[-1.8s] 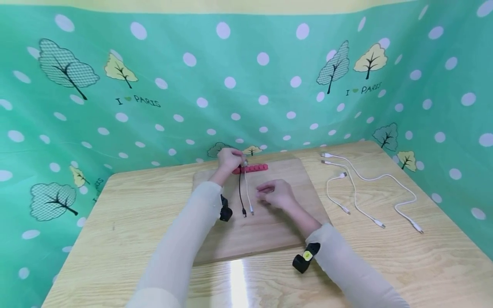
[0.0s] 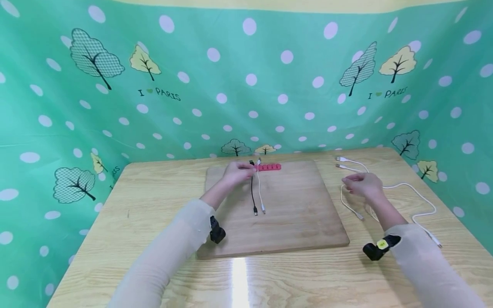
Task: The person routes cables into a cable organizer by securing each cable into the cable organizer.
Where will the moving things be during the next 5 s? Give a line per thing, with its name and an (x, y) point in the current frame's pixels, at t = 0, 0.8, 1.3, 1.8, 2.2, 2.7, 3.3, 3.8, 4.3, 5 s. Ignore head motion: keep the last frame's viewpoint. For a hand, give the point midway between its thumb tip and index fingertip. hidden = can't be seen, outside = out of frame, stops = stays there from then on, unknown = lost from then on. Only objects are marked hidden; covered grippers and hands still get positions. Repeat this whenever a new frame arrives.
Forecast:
short white USB cable: (342, 197) (341, 197) (335, 195) (336, 195) (341, 196) (347, 195) (346, 195) (340, 188) (334, 180) (316, 185)
left hand: (252, 170) (260, 172) (269, 173) (279, 175) (285, 177) (295, 181) (310, 184) (323, 189) (329, 195) (309, 198)
right hand: (344, 180) (354, 181) (338, 182) (337, 181) (338, 181) (340, 178) (338, 178) (331, 169) (320, 161) (306, 158)

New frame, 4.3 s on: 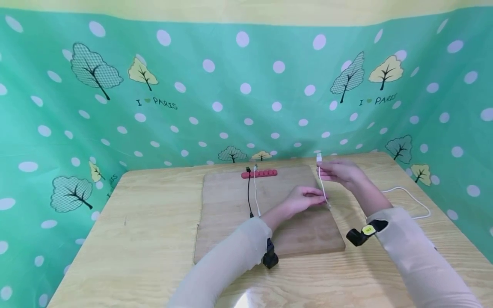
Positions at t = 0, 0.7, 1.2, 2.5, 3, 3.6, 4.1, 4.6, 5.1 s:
short white USB cable: (322, 183) (305, 188) (291, 191) (268, 187) (264, 186) (260, 185) stops
left hand: (324, 199) (305, 203) (291, 206) (269, 207) (266, 206) (263, 204) stops
right hand: (314, 166) (300, 163) (286, 165) (266, 164) (261, 164) (256, 164) stops

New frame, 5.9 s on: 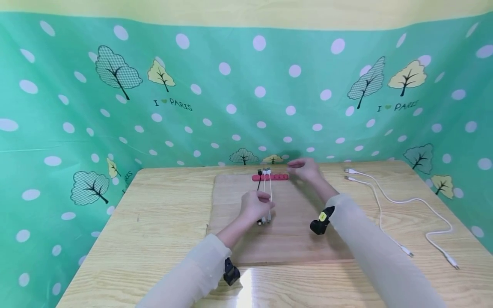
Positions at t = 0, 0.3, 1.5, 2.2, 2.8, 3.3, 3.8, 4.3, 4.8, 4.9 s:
medium white USB cable: (381, 209) (381, 209) (381, 209) (381, 209) (381, 209) (380, 207) (380, 206) (375, 209) (364, 214) (362, 215)
left hand: (271, 202) (271, 196) (273, 193) (277, 193) (285, 193) (296, 196) (306, 199) (314, 200) (320, 202) (321, 202)
right hand: (286, 167) (296, 168) (343, 172) (355, 175) (358, 175) (356, 179) (353, 183) (354, 181) (349, 178) (347, 177)

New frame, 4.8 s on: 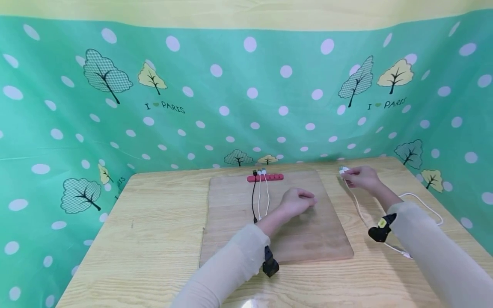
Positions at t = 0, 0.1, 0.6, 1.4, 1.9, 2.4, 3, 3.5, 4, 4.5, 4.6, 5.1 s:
medium white USB cable: (359, 210) (357, 211) (343, 213) (322, 204) (320, 201) (316, 202) (306, 205) (296, 206) (282, 206) (275, 206) stops
left hand: (315, 200) (316, 200) (323, 202) (329, 212) (330, 213) (332, 215) (313, 219) (299, 222) (284, 222) (274, 221) (273, 221) (272, 227)
right hand: (343, 176) (341, 175) (330, 170) (314, 161) (307, 158) (308, 158) (306, 157) (296, 161) (281, 159) (277, 159) (276, 160) (275, 163)

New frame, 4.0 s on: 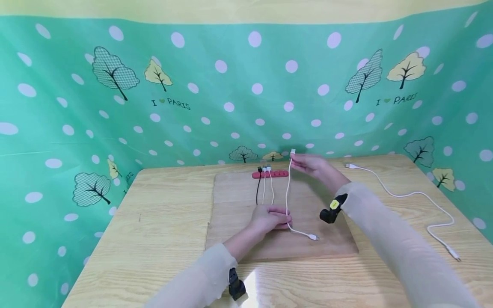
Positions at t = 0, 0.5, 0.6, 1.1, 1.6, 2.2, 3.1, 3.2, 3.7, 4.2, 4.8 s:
medium white USB cable: (287, 203) (278, 202) (278, 202) (277, 203) (274, 204) (276, 206) (275, 215) (276, 215) (280, 220) (277, 228) (279, 215)
left hand: (288, 218) (278, 217) (277, 217) (276, 223) (277, 227) (278, 230) (277, 234) (277, 235) (278, 238) (277, 240) (273, 228)
right hand: (286, 155) (282, 155) (281, 156) (280, 160) (274, 162) (270, 166) (272, 166) (272, 166) (278, 163) (292, 163) (307, 164)

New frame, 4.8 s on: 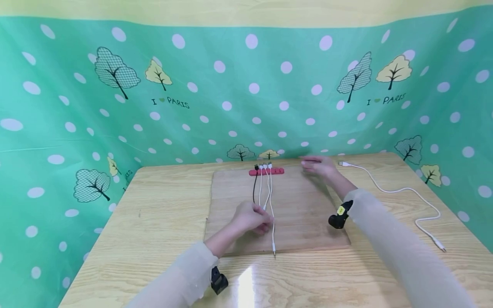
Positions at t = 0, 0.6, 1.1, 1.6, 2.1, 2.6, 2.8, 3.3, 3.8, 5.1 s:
long white USB cable: (409, 189) (409, 189) (409, 189) (409, 189) (379, 188) (410, 189) (409, 189) (375, 200) (374, 210) (360, 211)
left hand: (269, 221) (276, 206) (285, 198) (293, 195) (302, 193) (307, 192) (309, 192) (319, 197) (322, 198) (313, 201)
right hand: (302, 161) (320, 161) (334, 159) (348, 157) (353, 160) (352, 170) (351, 172) (351, 176) (348, 177) (317, 180)

